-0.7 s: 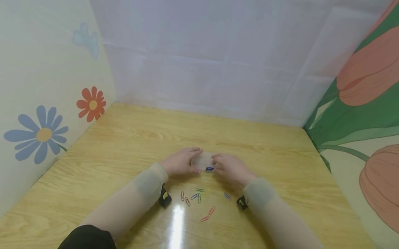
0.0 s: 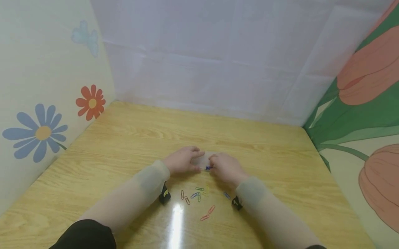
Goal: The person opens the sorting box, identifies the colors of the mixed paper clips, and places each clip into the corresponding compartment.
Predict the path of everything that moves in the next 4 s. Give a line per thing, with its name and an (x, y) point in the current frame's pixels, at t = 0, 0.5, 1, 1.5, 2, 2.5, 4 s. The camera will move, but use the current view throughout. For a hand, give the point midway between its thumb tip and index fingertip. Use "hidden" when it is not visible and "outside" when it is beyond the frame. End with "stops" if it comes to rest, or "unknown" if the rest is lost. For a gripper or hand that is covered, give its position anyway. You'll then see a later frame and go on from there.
right hand: (203, 170) (204, 169) (204, 170) (204, 172) (204, 176) (204, 174) (210, 164)

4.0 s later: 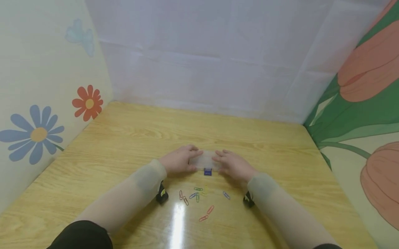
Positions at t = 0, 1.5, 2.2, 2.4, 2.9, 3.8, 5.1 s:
left hand: (194, 160) (190, 153) (189, 153) (189, 153) (189, 155) (190, 158) (190, 158)
right hand: (208, 164) (212, 151) (215, 137) (216, 136) (213, 136) (214, 139) (217, 190)

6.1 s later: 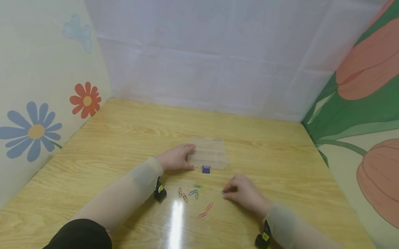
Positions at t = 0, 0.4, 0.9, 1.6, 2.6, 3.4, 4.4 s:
blue paper clip: (224, 192) (223, 194) (222, 191) (221, 194) (214, 149) (193, 153) hidden
right hand: (216, 195) (217, 195) (218, 195) (217, 194) (207, 151) (187, 153) (188, 152)

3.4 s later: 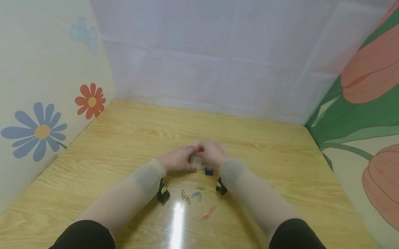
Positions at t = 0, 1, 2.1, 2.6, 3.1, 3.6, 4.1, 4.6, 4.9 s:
blue paper clip: (195, 195) (195, 195) (195, 195) (195, 196) (195, 195) (203, 163) (197, 151) (195, 155) (195, 155)
right hand: (190, 154) (191, 154) (186, 195) (188, 198) (187, 195) (196, 163) (192, 151) stops

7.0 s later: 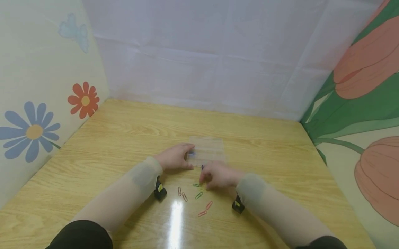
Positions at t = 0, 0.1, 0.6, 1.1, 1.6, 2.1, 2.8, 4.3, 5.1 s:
yellow paper clip: (203, 187) (203, 187) (205, 187) (204, 183) (203, 154) (200, 150) (200, 152) stops
right hand: (196, 187) (197, 187) (200, 188) (199, 181) (198, 152) (195, 147) (194, 149) (195, 190) (196, 190)

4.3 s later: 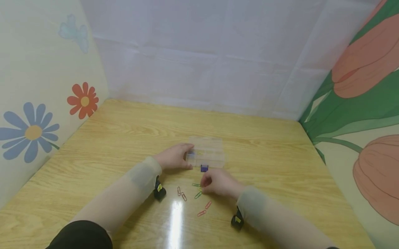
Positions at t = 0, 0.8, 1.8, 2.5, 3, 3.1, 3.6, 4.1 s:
yellow paper clip: (201, 190) (201, 190) (203, 182) (202, 151) (200, 151) (200, 151) (199, 153) (199, 155)
right hand: (194, 189) (195, 189) (197, 181) (196, 150) (195, 150) (194, 150) (194, 151) (195, 158)

